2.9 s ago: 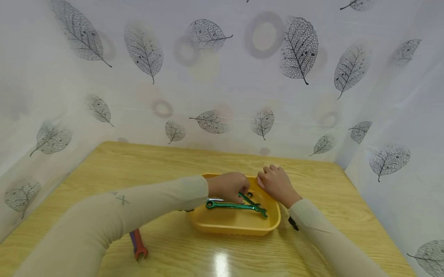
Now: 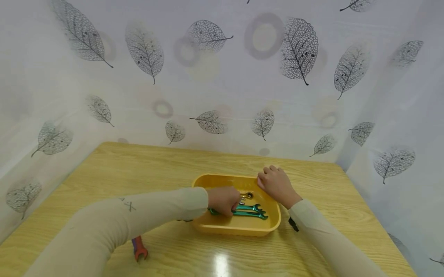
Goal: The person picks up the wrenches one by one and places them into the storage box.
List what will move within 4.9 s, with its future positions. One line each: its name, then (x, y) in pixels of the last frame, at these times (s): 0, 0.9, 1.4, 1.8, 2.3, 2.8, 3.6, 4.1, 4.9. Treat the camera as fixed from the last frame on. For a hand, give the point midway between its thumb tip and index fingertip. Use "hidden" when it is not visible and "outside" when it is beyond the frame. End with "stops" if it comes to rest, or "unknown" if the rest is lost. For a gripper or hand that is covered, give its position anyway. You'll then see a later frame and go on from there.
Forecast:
red combination wrench: (139, 239) (139, 239) (139, 239) (139, 239) (139, 239) (139, 239) (139, 239) (139, 239) (131, 229)
left hand: (229, 212) (229, 212) (230, 214) (236, 213) (238, 211) (221, 203) (170, 198) (146, 209) (134, 225)

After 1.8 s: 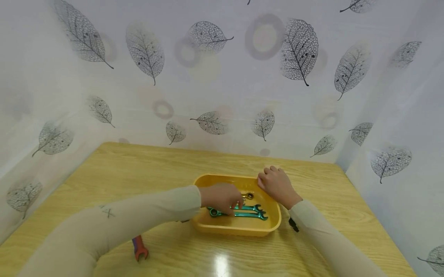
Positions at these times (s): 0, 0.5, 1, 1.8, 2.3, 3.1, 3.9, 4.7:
red combination wrench: (139, 239) (139, 239) (139, 239) (139, 239) (139, 239) (133, 230) (133, 230) (142, 229)
left hand: (237, 214) (238, 212) (221, 204) (170, 198) (146, 210) (135, 226) (136, 231) (142, 227)

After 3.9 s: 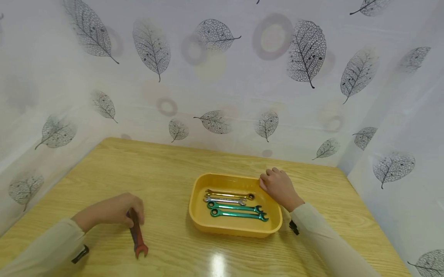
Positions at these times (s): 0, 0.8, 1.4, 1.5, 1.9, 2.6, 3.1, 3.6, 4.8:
red combination wrench: (137, 227) (145, 226) (144, 225) (145, 225) (149, 224) (155, 216) (155, 216) (156, 216) (161, 213)
left hand: (138, 227) (144, 224) (143, 219) (143, 219) (146, 218) (149, 212) (148, 212) (150, 213) (152, 212)

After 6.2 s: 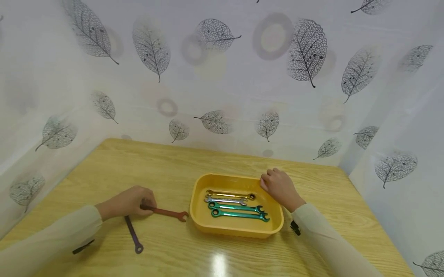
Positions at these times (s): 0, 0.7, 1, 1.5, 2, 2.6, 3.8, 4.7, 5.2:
red combination wrench: (164, 212) (162, 206) (160, 201) (157, 188) (166, 175) (203, 182) (240, 196) (250, 207) (253, 210)
left hand: (153, 212) (150, 206) (149, 202) (145, 190) (154, 180) (189, 184) (224, 194) (236, 204) (240, 206)

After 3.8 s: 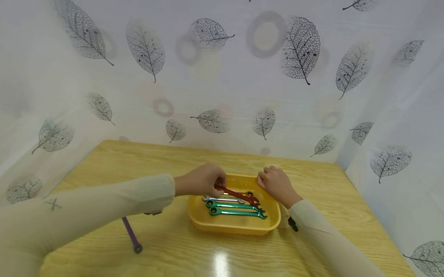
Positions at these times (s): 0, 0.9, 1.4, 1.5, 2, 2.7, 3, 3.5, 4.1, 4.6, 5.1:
red combination wrench: (237, 195) (247, 205) (250, 208) (250, 208) (252, 211) (245, 214) (243, 216) (240, 219) (237, 219) stops
left hand: (221, 193) (233, 202) (237, 205) (238, 206) (238, 208) (238, 216) (237, 218) (234, 221) stops

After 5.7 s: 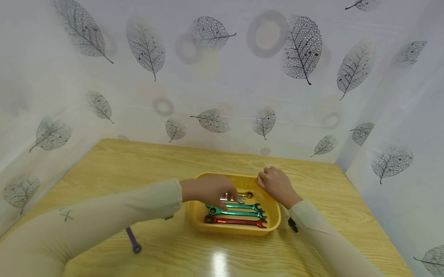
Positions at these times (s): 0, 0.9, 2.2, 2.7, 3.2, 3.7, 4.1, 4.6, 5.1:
purple combination wrench: (129, 230) (129, 230) (127, 229) (128, 227) (136, 220) (142, 214) (143, 212) (143, 213) (149, 213)
left hand: (231, 208) (175, 196) (127, 236) (129, 229) (135, 222) (143, 216) (142, 208) (141, 205) (147, 200)

